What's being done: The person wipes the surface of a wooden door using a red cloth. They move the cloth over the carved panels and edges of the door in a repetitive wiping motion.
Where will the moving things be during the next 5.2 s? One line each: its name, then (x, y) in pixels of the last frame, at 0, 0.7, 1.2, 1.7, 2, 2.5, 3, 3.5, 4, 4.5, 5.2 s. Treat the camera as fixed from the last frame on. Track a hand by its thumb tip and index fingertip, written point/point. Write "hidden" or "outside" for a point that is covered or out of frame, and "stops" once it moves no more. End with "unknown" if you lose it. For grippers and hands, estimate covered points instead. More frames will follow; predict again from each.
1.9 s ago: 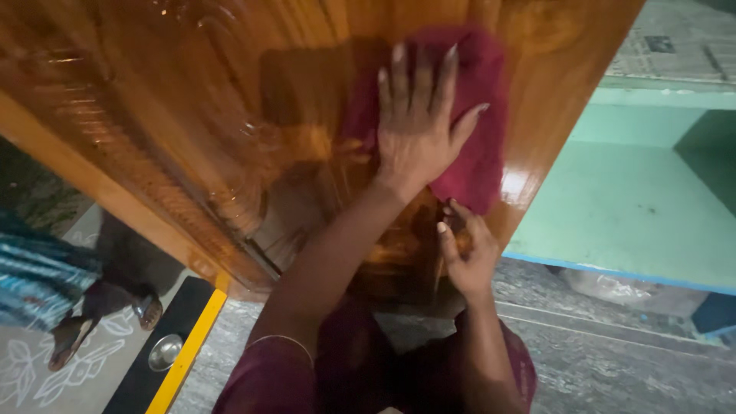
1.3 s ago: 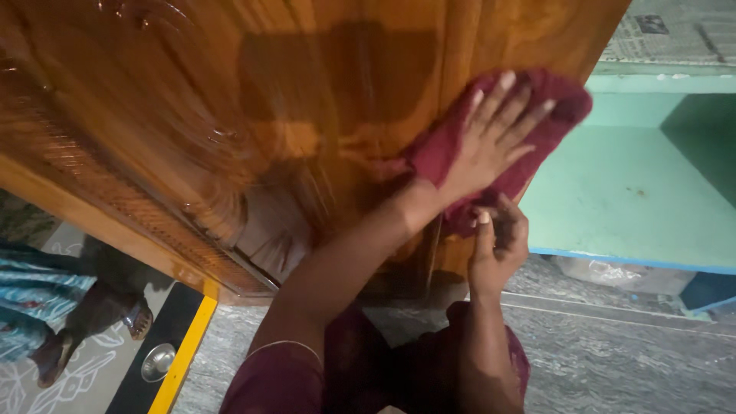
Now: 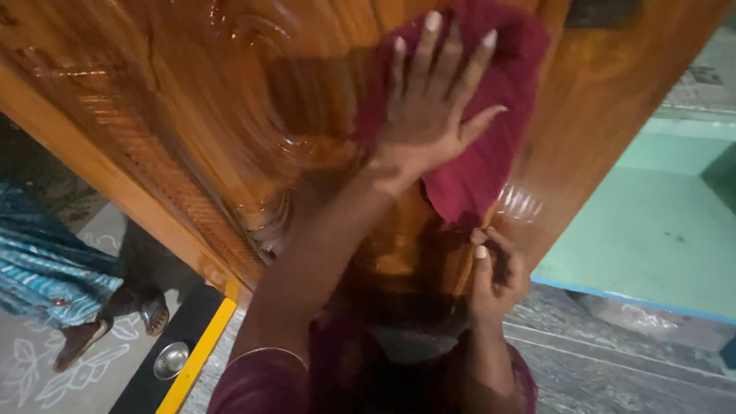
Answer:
red cloth: (460, 103) (390, 207) (367, 101) (378, 124) (375, 198) (354, 184) (316, 76) (329, 153) (372, 216) (384, 221) (359, 244)
left hand: (503, 108)/(486, 37) (403, 219)/(399, 190) (381, 75)/(321, 21) (393, 110)/(344, 64) (396, 190)/(367, 162) (376, 175)/(339, 148) (311, 17)/outside (347, 134)/(298, 113) (365, 229)/(339, 210) (354, 250)/(332, 232) (350, 240)/(336, 224)
right hand: (484, 247)/(493, 231) (406, 238)/(410, 220) (387, 244)/(396, 214) (419, 251)/(428, 223) (393, 248)/(409, 212) (379, 248)/(388, 213) (377, 250)/(382, 216) (352, 256)/(363, 214) (355, 252)/(379, 215) (369, 205)/(406, 175) (371, 282)/(383, 268)

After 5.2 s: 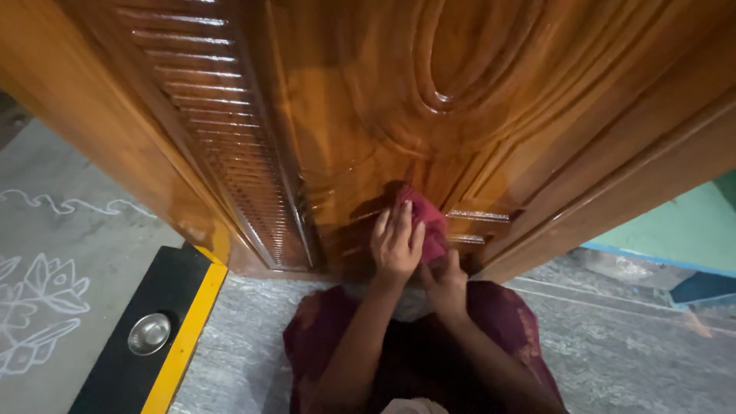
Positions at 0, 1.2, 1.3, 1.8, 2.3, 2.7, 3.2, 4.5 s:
red cloth: (420, 224) (489, 149) (472, 161) (455, 225) (554, 160) (621, 162) (515, 236) (460, 79)
left hand: (421, 222)/(407, 204) (433, 237)/(408, 203) (433, 235)/(408, 205) (431, 238)/(415, 219) (454, 252)/(440, 216) (460, 249)/(449, 216) (461, 254)/(455, 220) (344, 233)/(330, 219)
right hand: (423, 263)/(438, 249) (455, 146)/(506, 119) (450, 159)/(491, 139) (430, 232)/(455, 211) (526, 144)/(599, 127) (607, 150)/(679, 140) (510, 217)/(557, 222) (410, 54)/outside

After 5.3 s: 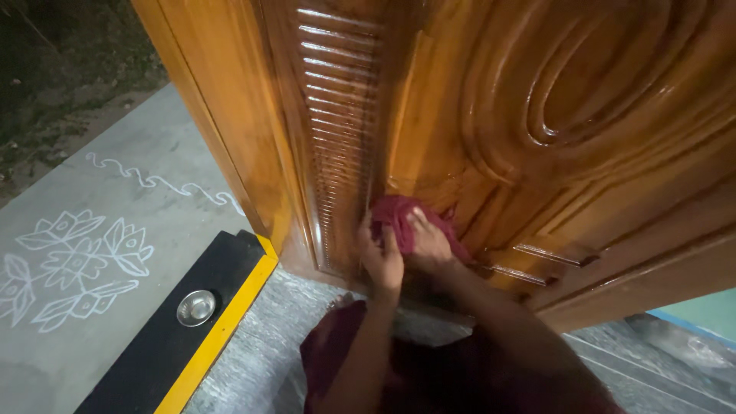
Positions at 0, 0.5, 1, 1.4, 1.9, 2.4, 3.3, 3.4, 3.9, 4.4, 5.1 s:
red cloth: (412, 225) (560, 57) (478, 42) (408, 169) (443, 78) (339, 74) (367, 149) (368, 187) (472, 159) (705, 69) (573, 236)
left hand: (390, 225)/(374, 211) (415, 231)/(401, 215) (413, 229)/(409, 215) (393, 231)/(382, 217) (400, 234)/(377, 214) (396, 229)/(375, 210) (376, 231)/(361, 218) (378, 235)/(364, 218) (431, 239)/(410, 217) (462, 241)/(450, 219) (512, 253)/(492, 224)
right hand: (406, 245)/(404, 227) (544, 61)/(590, 7) (455, 6)/outside (373, 181)/(381, 138) (396, 93)/(433, 15) (290, 49)/(317, 6) (326, 171)/(326, 126) (342, 208)/(331, 183) (429, 177)/(455, 126) (698, 53)/outside (555, 227)/(619, 213)

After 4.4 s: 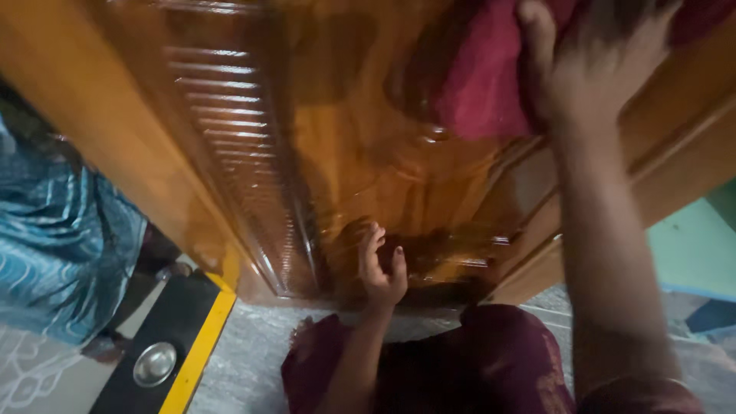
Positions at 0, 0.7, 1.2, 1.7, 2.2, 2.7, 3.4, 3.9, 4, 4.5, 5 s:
red cloth: (541, 58) (493, 219) outside outside (637, 118) (716, 88) (605, 207) (578, 153) (598, 92) (584, 122) (490, 207)
left hand: (396, 247)/(379, 229) (444, 247)/(420, 224) outside outside (676, 145)/(728, 87) outside (654, 241)/(678, 196) (629, 191)/(647, 132) (634, 141)/(661, 63) (634, 165)/(645, 87) (524, 235)/(525, 191)
right hand: (530, 45)/outside (474, 215)/(524, 190) (560, 232)/(655, 203) (613, 235)/(666, 199) (630, 236)/(648, 207) (653, 241)/(667, 217) (697, 247)/(684, 237) (705, 248)/(693, 237) (703, 250)/(693, 237) (610, 249)/(611, 227) (499, 271)/(507, 260)

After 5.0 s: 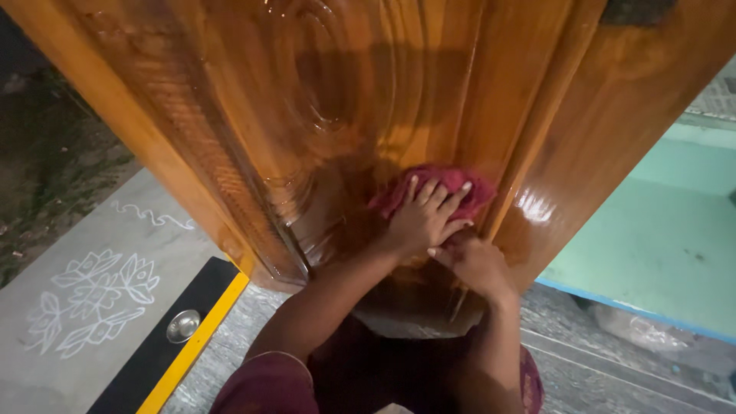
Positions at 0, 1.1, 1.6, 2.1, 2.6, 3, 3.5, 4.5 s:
red cloth: (435, 198) (473, 128) (449, 208) (408, 196) (417, 106) (394, 183) (399, 233) (457, 98)
left hand: (466, 225)/(465, 185) (503, 135)/(511, 92) (474, 223)/(475, 194) (432, 202)/(402, 168) (457, 109)/(421, 50) (423, 186)/(399, 150) (412, 249)/(391, 220) (506, 100)/(485, 43)
right hand: (432, 253)/(450, 248) (443, 240)/(467, 207) (447, 260)/(456, 248) (435, 250)/(443, 235) (429, 237)/(440, 202) (412, 240)/(426, 208) (403, 252)/(414, 223) (433, 239)/(449, 206)

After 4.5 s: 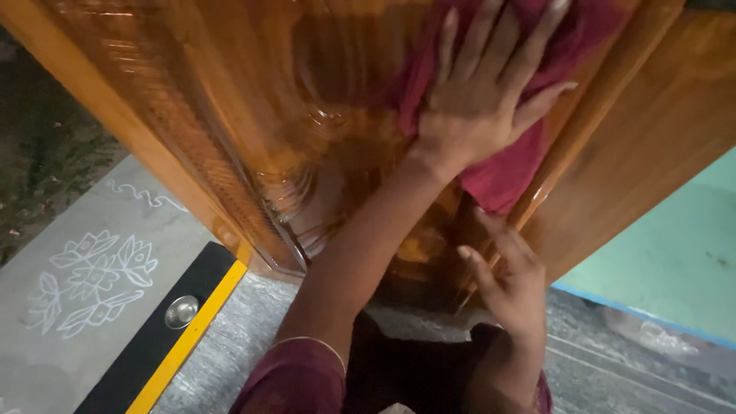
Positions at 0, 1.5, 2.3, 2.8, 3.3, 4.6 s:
red cloth: (500, 86) (624, 81) (487, 223) (418, 194) hidden (406, 205)
left hand: (560, 90)/(544, 19) (719, 102)/outside (490, 240)/(525, 223) (422, 206)/(422, 162) unknown
right hand: (462, 249)/(482, 213) (554, 243)/(604, 207) (480, 261)/(489, 256) (450, 266)/(465, 236) (462, 266)/(481, 231) (405, 213)/(431, 198)

